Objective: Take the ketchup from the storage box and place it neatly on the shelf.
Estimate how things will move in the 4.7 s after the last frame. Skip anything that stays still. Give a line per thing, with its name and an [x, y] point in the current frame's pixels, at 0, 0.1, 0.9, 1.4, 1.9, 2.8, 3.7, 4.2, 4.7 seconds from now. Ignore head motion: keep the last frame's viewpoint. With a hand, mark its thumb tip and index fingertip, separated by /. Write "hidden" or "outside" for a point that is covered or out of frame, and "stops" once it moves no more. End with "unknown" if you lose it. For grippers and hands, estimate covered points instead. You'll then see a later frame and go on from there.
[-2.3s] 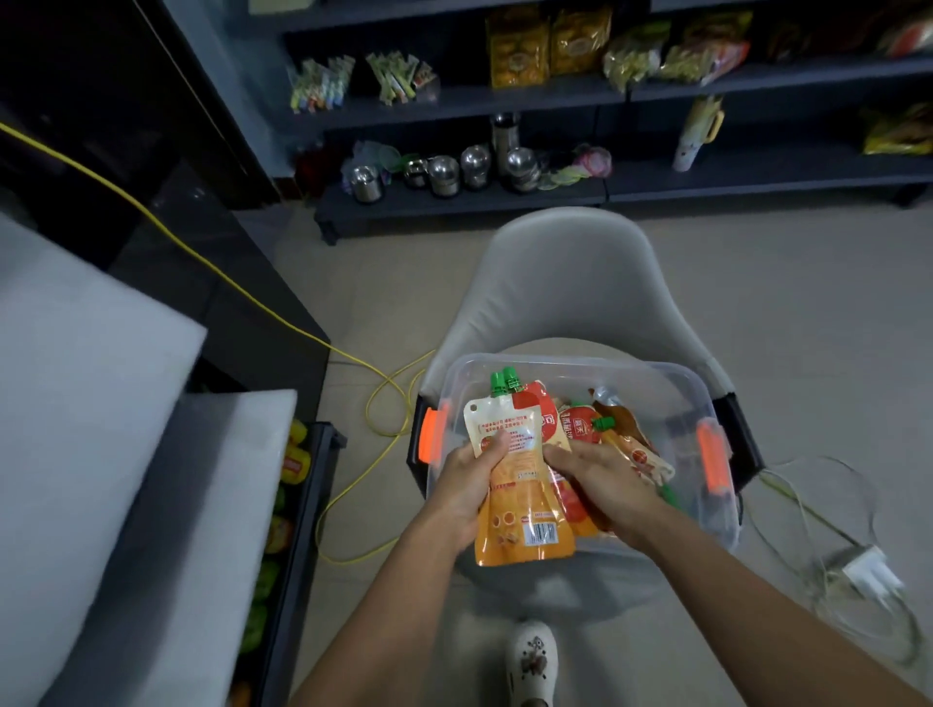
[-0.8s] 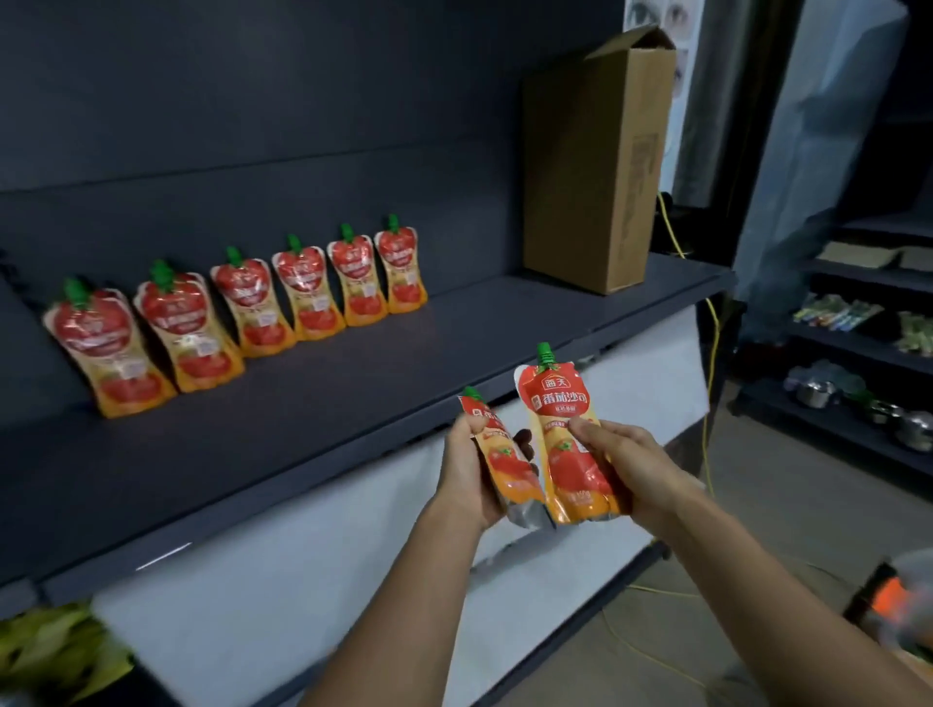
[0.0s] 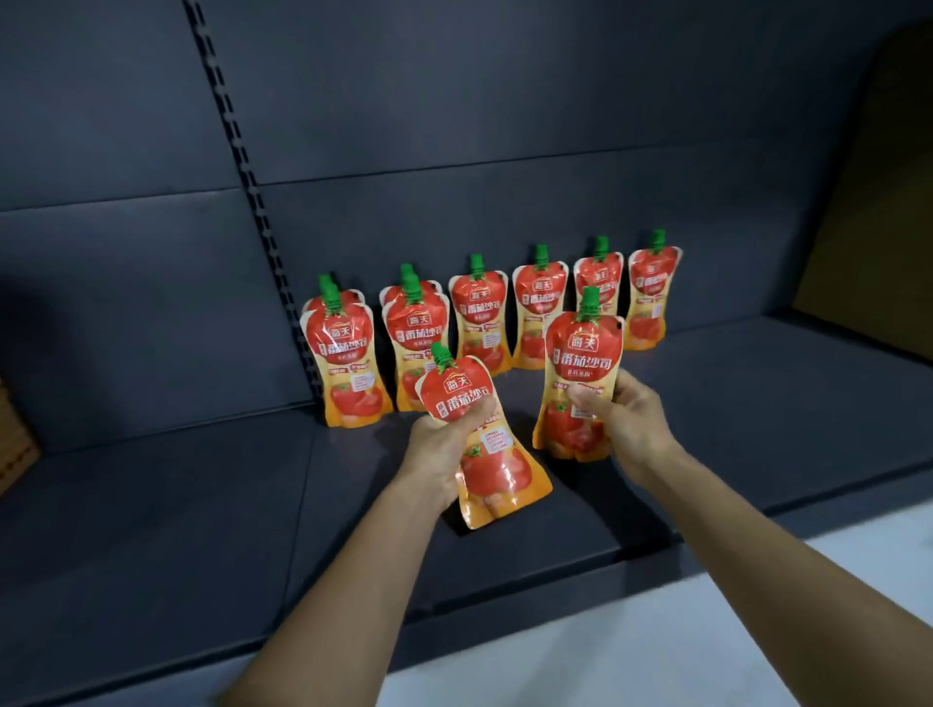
red and orange ketchup pouch: [580, 385] [568, 378] [492, 339] [505, 333] stops
red and orange ketchup pouch: [478, 440] [468, 434] [426, 392] [478, 375] [569, 345] [547, 336] [530, 312] stops
left hand: [498, 404]/[489, 408] [481, 393]/[472, 395] [435, 355]/[436, 353] [477, 324]/[487, 329] [508, 307]/[498, 245] [501, 312]/[503, 252] outside outside outside
right hand: [569, 390]/[572, 378] [561, 383]/[562, 370] [494, 347]/[490, 336] [498, 393]/[486, 366] [574, 360]/[571, 343] [558, 352]/[556, 326] outside unknown

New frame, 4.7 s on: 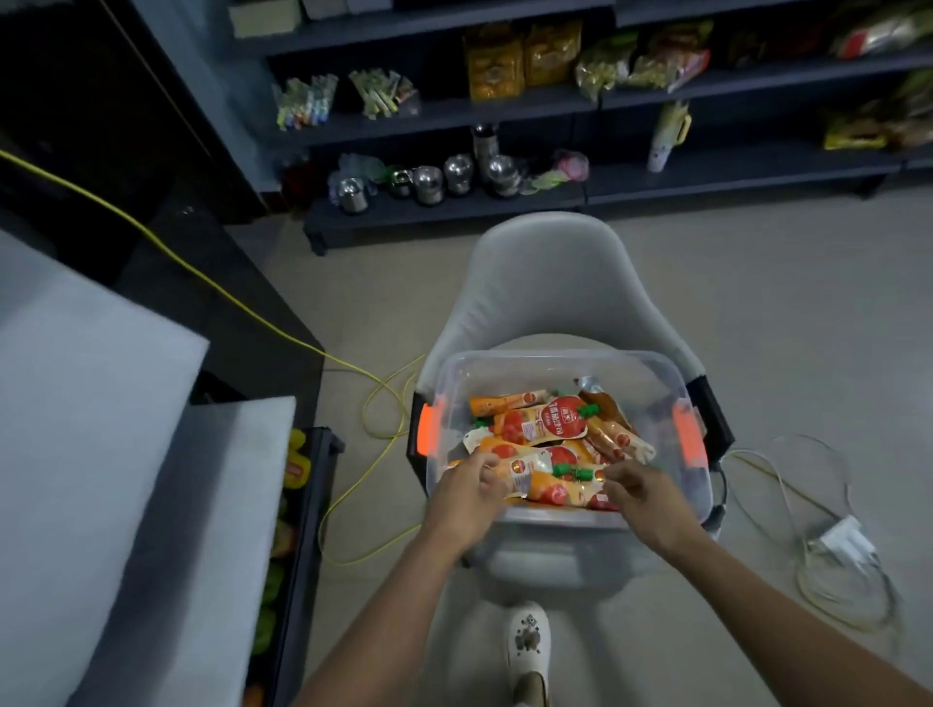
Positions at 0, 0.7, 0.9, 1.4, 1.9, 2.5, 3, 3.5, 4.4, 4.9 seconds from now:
red and orange ketchup pouch: [542, 421] [536, 415] [533, 404] [549, 450] outside hidden hidden hidden hidden hidden
red and orange ketchup pouch: [518, 464] [533, 463] [523, 450] [469, 500] outside hidden hidden hidden hidden hidden
left hand: [506, 481]/[503, 465] [538, 457]/[533, 460] [527, 436]/[523, 440] [439, 446]/[446, 443] outside unknown
right hand: [605, 486]/[600, 489] [570, 418]/[572, 424] [560, 403]/[564, 412] [583, 381]/[581, 393] [235, 648]/[256, 657] unknown

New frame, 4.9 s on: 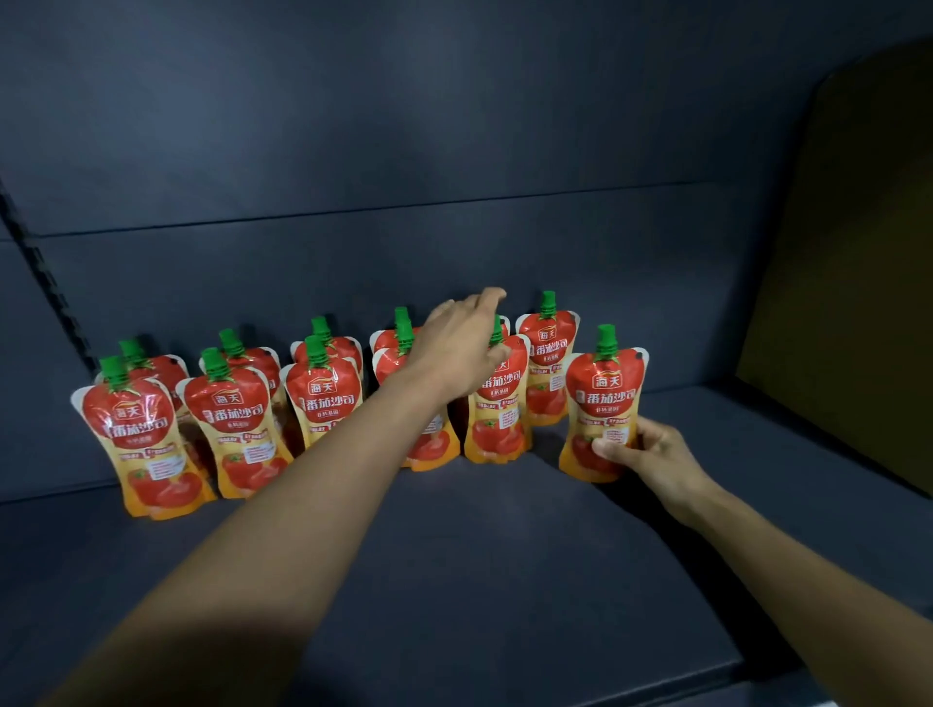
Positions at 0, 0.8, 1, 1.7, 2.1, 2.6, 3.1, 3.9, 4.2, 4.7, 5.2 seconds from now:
red and orange ketchup pouch: [602, 413] [560, 385] stops
left hand: [510, 345]/[500, 283] [483, 347]/[493, 313] [489, 355]/[494, 300] outside unknown
right hand: [593, 448]/[591, 429] [559, 425]/[556, 392] [558, 429]/[569, 394] outside unknown

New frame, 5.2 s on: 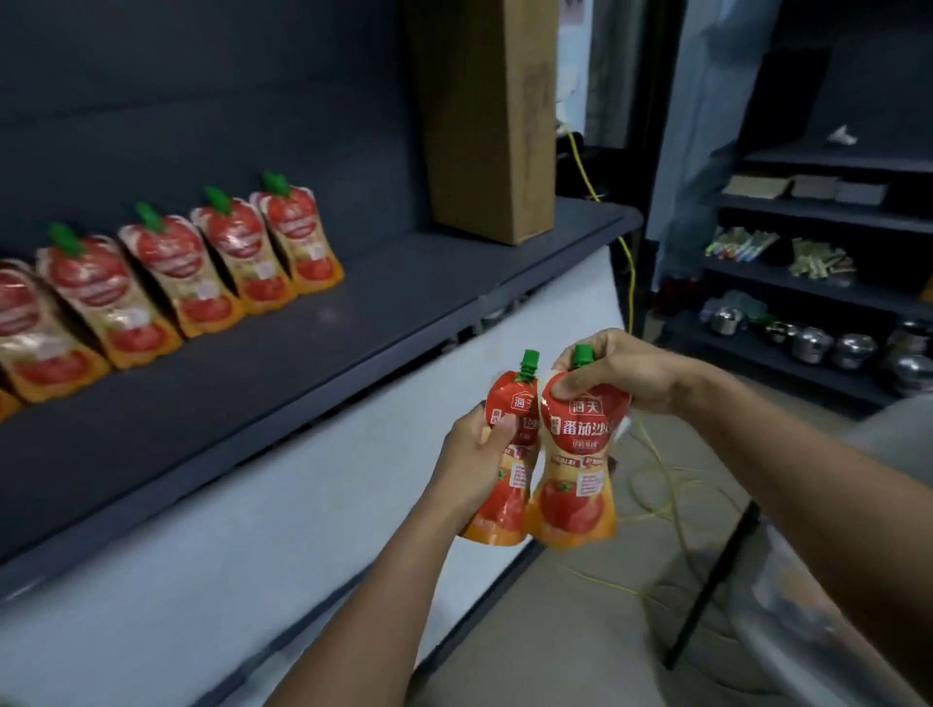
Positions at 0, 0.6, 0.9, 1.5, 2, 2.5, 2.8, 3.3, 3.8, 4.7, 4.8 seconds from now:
red and orange ketchup pouch: [507, 458] outside outside outside outside outside outside outside stops
red and orange ketchup pouch: [577, 458] [113, 417] [13, 372] [6, 376] outside outside outside outside stops
left hand: [513, 411]/[527, 413] [26, 391]/[62, 388] outside outside outside outside outside [92, 489]/[71, 448] [587, 524]/[581, 483] [916, 582]/[912, 577] [919, 595]/[917, 587]
right hand: [557, 397]/[553, 390] [103, 345]/[104, 336] outside/[2, 307] [56, 416]/[50, 383] [42, 395]/[39, 362] [24, 394]/[21, 364] [32, 404]/[69, 359] [159, 468]/[165, 434] [635, 542]/[635, 506] outside outside

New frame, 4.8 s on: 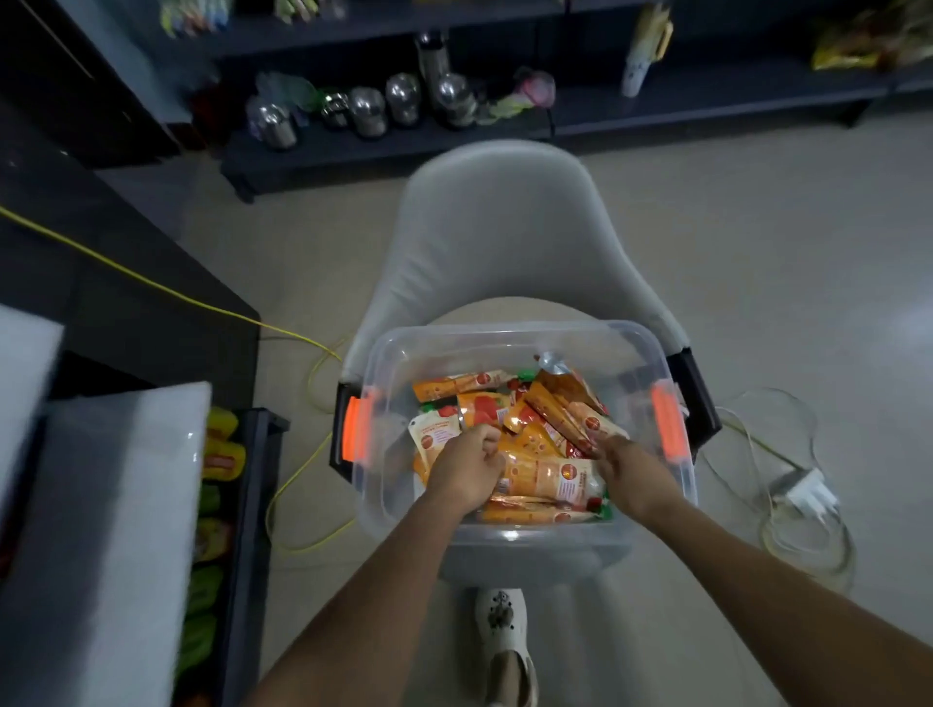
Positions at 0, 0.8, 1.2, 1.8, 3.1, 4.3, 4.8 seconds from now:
red and orange ketchup pouch: [563, 417] [563, 412] [581, 438] outside hidden hidden hidden
red and orange ketchup pouch: [542, 477] [551, 484] [478, 457] outside hidden hidden hidden
left hand: [506, 454]/[505, 435] [529, 475]/[532, 464] [477, 467]/[451, 456] outside unknown
right hand: [597, 458]/[589, 455] [593, 432]/[593, 436] [625, 429]/[627, 439] outside unknown

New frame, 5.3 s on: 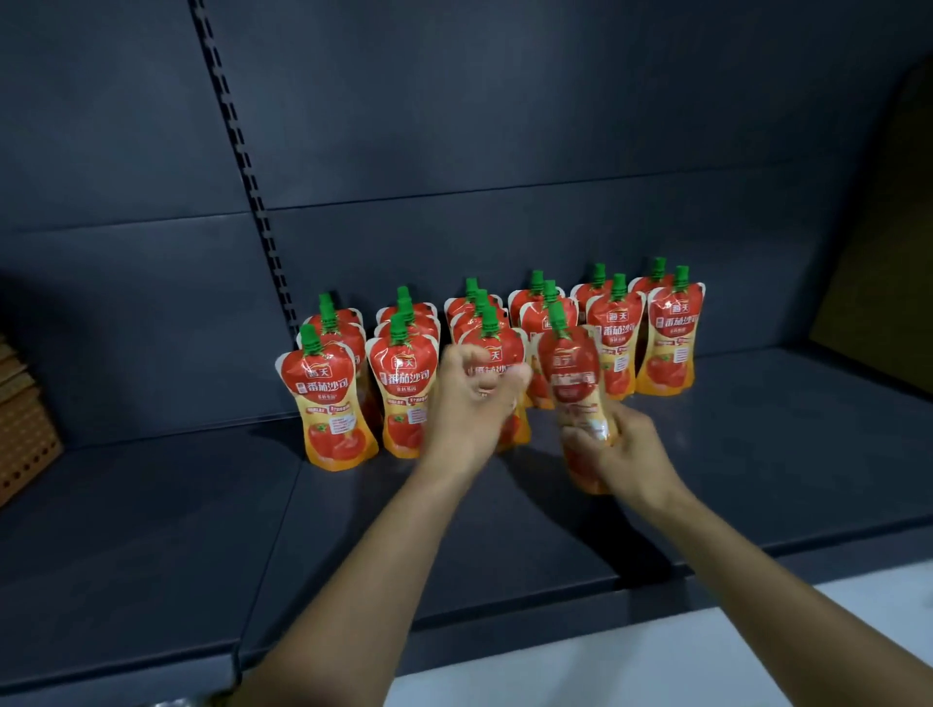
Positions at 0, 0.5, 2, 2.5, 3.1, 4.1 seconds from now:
red and orange ketchup pouch: [580, 405] [610, 397] [560, 376] [560, 376] hidden hidden
left hand: [527, 366]/[495, 356] [504, 348]/[504, 306] [658, 531]/[630, 451] outside unknown
right hand: [568, 428]/[565, 413] [598, 422]/[599, 398] [692, 533]/[706, 475] outside unknown

